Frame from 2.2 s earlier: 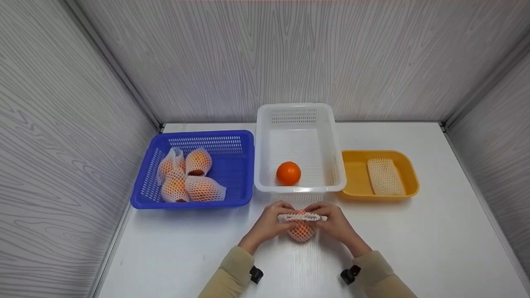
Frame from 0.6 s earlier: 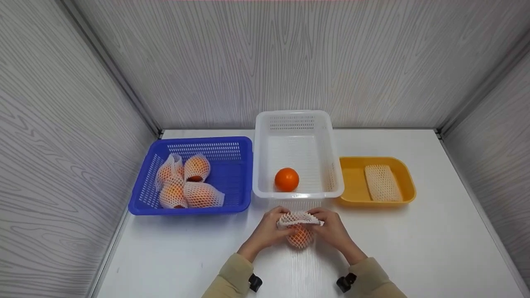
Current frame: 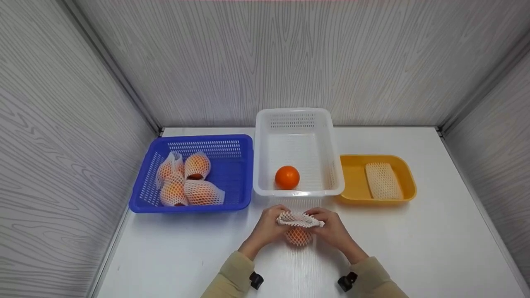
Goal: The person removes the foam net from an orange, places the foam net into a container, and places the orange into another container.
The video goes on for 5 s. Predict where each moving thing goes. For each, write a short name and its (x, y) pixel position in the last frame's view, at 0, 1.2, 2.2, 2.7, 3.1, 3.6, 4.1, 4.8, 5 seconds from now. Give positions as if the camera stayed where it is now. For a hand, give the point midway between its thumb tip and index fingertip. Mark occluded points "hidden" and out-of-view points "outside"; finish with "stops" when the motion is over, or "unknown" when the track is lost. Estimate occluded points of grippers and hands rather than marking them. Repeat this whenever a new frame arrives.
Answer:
white foam net: (299, 225) (307, 212) (351, 175) (365, 170) (359, 170) (353, 176) (354, 179) (351, 182) (350, 183)
left hand: (290, 218) (298, 225) (299, 232) stops
right hand: (300, 221) (305, 210) (347, 174) (366, 164) (358, 169) (353, 176) (358, 171) (345, 172) (341, 173)

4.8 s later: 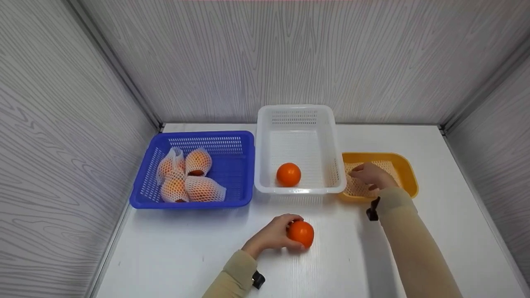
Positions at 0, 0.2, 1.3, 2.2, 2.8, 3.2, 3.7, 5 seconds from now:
orange: (301, 233) (301, 233) (302, 217) (290, 168) (285, 151) (286, 149) (283, 152) (279, 175)
left hand: (300, 229) (300, 229) (301, 212) (290, 164) (282, 144) (283, 143) (280, 147) (282, 162)

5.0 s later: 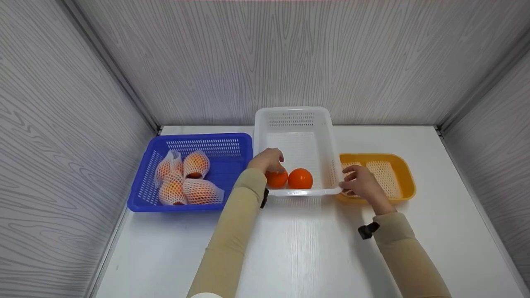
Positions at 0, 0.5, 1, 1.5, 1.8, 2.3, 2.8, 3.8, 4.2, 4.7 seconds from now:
left hand: (280, 163) (281, 162) (269, 153) (243, 152) (229, 150) (206, 152) (201, 154) (200, 160) (199, 157) (196, 154)
right hand: (337, 175) (337, 175) (332, 173) (307, 181) (290, 190) (266, 200) (248, 202) (244, 197) stops

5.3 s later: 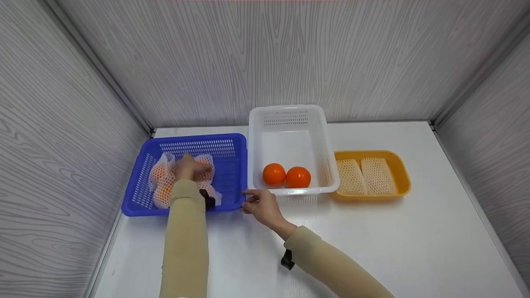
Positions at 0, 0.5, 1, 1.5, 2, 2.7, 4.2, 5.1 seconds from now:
orange: (202, 168) (202, 158) (208, 154) (231, 156) (254, 166) (285, 186) (291, 222) (292, 233)
white foam net: (204, 167) (203, 161) (208, 157) (231, 160) (253, 169) (285, 187) (291, 223) (292, 232)
left hand: (194, 155) (198, 147) (204, 143) (225, 146) (249, 155) (279, 177) (291, 213) (291, 223)
right hand: (240, 195) (239, 194) (241, 197) (252, 169) (264, 159) (290, 181) (295, 213) (292, 223)

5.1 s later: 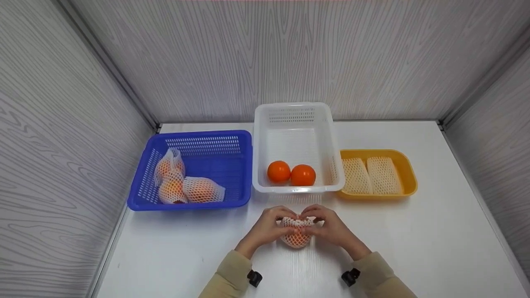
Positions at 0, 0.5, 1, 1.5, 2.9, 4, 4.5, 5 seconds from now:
white foam net: (296, 230) (297, 231) (297, 229) (298, 228) (300, 218) (314, 203) (338, 183) (372, 165)
right hand: (296, 221) (299, 221) (298, 223) (297, 219) (302, 213) (310, 201) (334, 185) (369, 160)

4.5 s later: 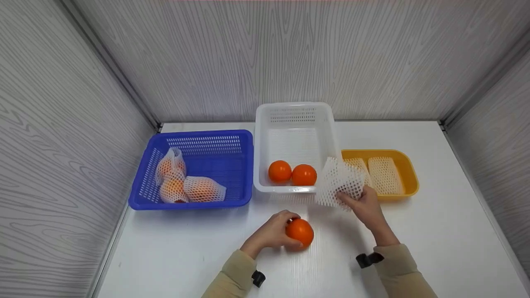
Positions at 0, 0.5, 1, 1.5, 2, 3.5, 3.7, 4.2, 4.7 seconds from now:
orange: (300, 233) (302, 233) (302, 233) (302, 233) (302, 232) (303, 219) (302, 208) (295, 177) (288, 157)
white foam net: (340, 183) (373, 165) (387, 170) (385, 171) stops
left hand: (298, 228) (300, 228) (300, 229) (300, 228) (300, 228) (304, 214) (303, 203) (295, 173) (288, 152)
right hand: (335, 185) (370, 160) (387, 163) (389, 169) (388, 163) (365, 162) (355, 165) (341, 172) (338, 172)

